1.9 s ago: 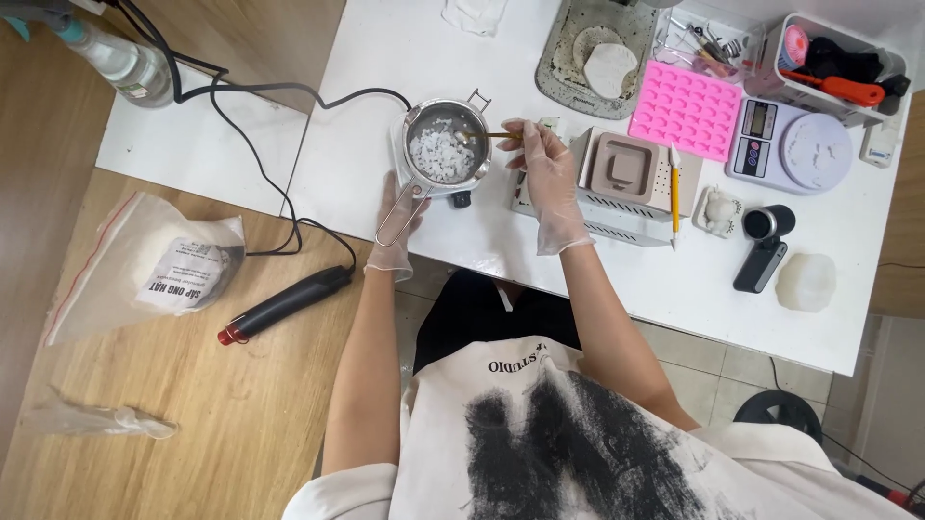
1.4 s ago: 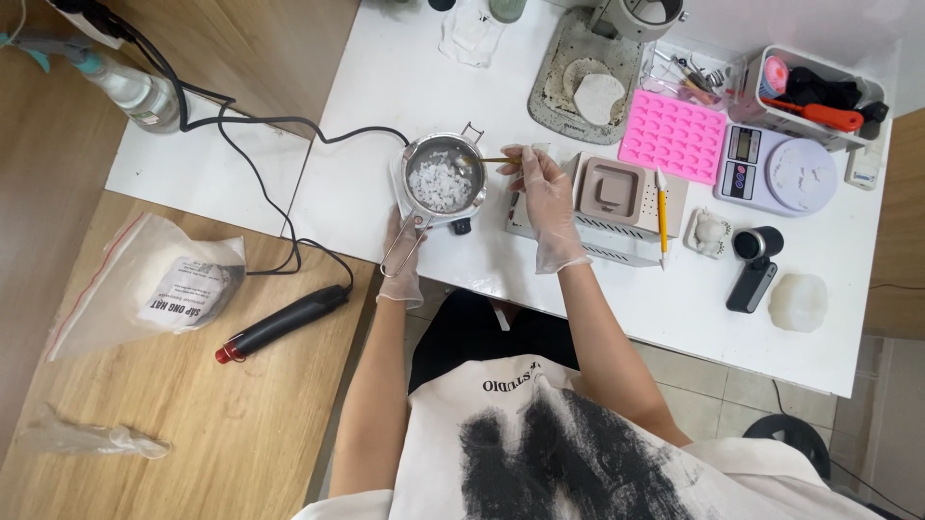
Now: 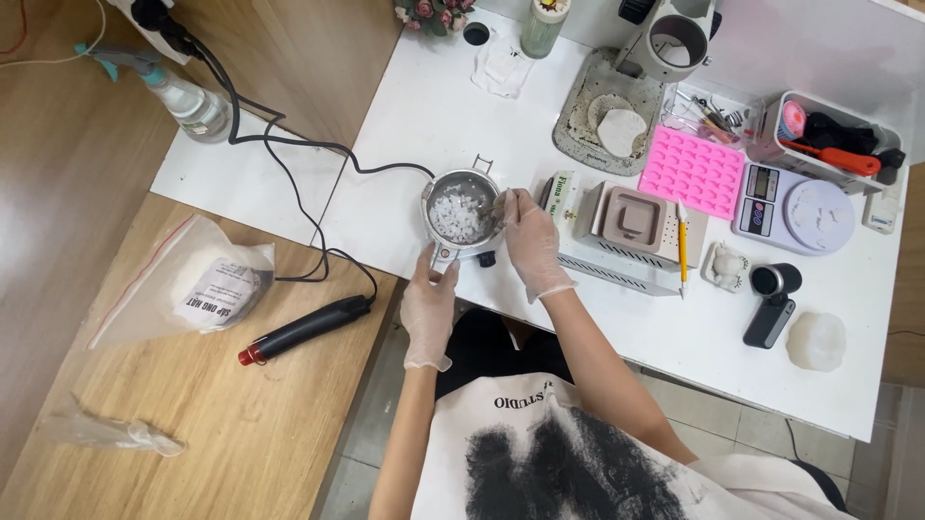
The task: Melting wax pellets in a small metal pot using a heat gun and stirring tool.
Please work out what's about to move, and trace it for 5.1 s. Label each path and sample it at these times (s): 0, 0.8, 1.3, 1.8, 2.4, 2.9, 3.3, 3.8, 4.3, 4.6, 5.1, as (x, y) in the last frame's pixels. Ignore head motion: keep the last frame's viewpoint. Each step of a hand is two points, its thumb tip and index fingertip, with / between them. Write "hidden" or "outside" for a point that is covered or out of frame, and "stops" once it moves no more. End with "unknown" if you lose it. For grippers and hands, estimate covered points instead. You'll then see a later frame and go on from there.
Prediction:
thin wooden stirring tool: (494, 212) (482, 201) (481, 213) (480, 215) (471, 210) (474, 199) (473, 202) (470, 209) (467, 202) (470, 196) (477, 190)
right hand: (509, 195)/(501, 204) (480, 196)/(496, 200) (484, 202)/(490, 204) (489, 192)/(491, 205) (479, 196)/(480, 201) (489, 180)/(481, 195) (491, 182)/(481, 196) (483, 188)/(483, 198) (481, 177)/(474, 192) (487, 171)/(479, 187) (486, 199)/(478, 183)

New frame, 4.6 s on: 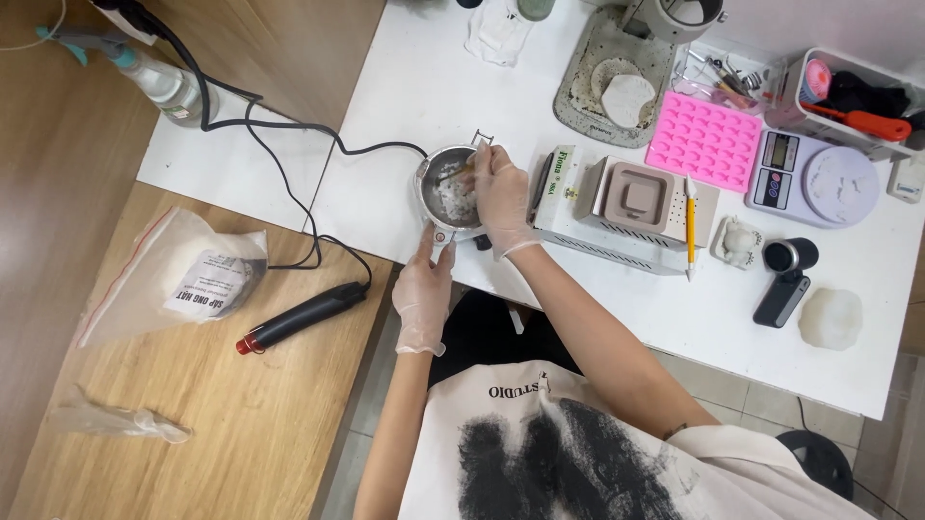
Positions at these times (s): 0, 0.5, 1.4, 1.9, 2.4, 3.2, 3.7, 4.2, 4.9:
thin wooden stirring tool: (462, 172) (469, 166) (475, 182) (478, 180) (493, 169) (486, 188) (486, 208) (488, 201) (479, 198)
right hand: (480, 145)/(473, 162) (478, 176)/(470, 158) (487, 198)/(476, 182) (494, 196)/(478, 178) (498, 180)/(493, 165) (495, 201)/(488, 182) (489, 215)/(492, 202) (496, 202)/(496, 193) (484, 191)/(481, 188)

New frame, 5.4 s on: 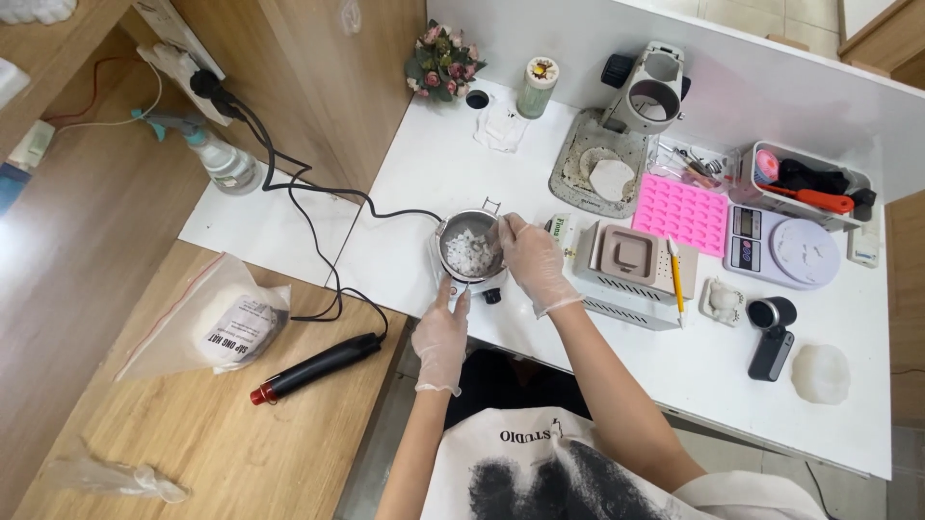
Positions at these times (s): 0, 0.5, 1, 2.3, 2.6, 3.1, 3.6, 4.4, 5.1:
thin wooden stirring tool: (496, 231) (489, 234) (489, 236) (497, 237) (499, 247) (501, 252) (497, 241) (494, 250) (507, 237)
left hand: (466, 295)/(448, 277) (471, 298)/(450, 280) (469, 292)/(448, 272) (469, 291)/(446, 273) (468, 291)/(447, 273) (469, 293)/(447, 274) (467, 292)/(445, 274) (469, 291)/(447, 270) (429, 304)/(385, 290)
right hand: (501, 221)/(499, 232) (500, 219)/(490, 226) (494, 239)/(497, 236) (510, 243)/(504, 238) (513, 246)/(510, 243) (510, 259)/(511, 251) (506, 250)/(503, 239) (499, 254)/(499, 247) (517, 232)/(515, 227)

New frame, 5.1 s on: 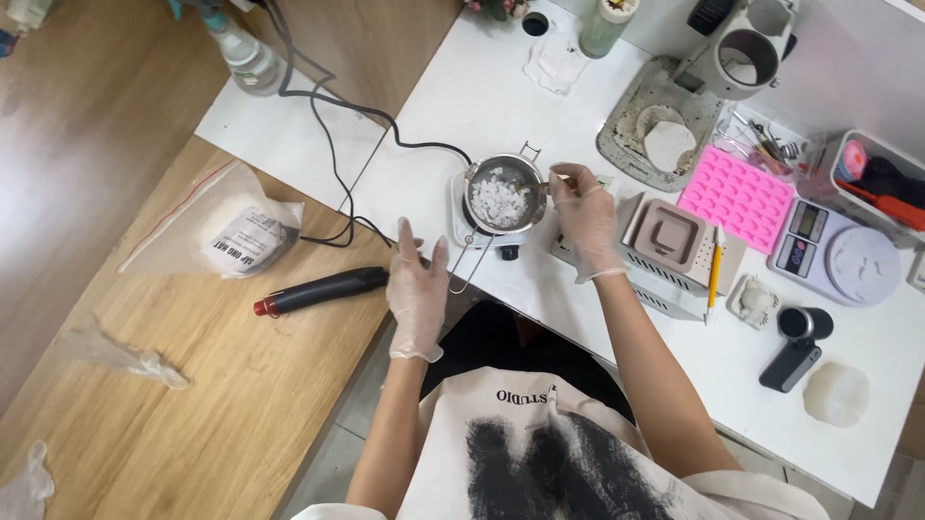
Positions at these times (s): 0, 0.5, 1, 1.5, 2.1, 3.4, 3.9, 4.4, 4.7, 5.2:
black heat gun with red nozzle: (322, 290) (333, 269) (342, 202) (449, 141) (469, 186) (485, 164) (475, 158) (483, 161) stops
left hand: (444, 244)/(400, 221) (356, 276)/(339, 247) (288, 152)/(340, 139) (476, 111)/(433, 83) (476, 144)/(436, 46) (493, 124)/(463, 123) (473, 120)/(449, 122) (479, 128)/(447, 123) (490, 140)/(461, 135) (491, 142)/(461, 135)

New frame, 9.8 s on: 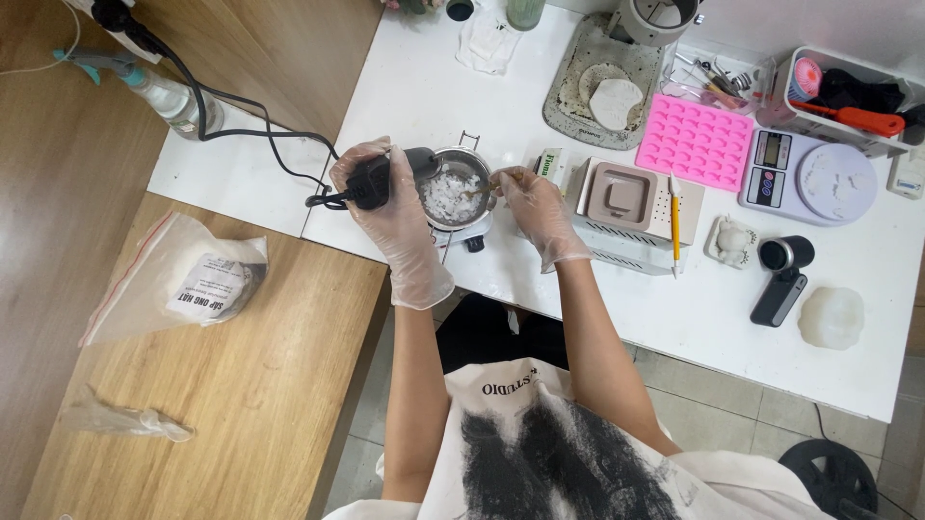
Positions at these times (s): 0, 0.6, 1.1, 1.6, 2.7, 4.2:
black heat gun with red nozzle: (390, 173) (390, 174) (390, 173) (393, 174) (392, 174) (417, 175)
left hand: (399, 152)/(375, 152) (400, 152)/(373, 154) (401, 152)/(374, 151) (402, 152)/(376, 152) (401, 152)/(374, 154) (430, 156)/(401, 150)

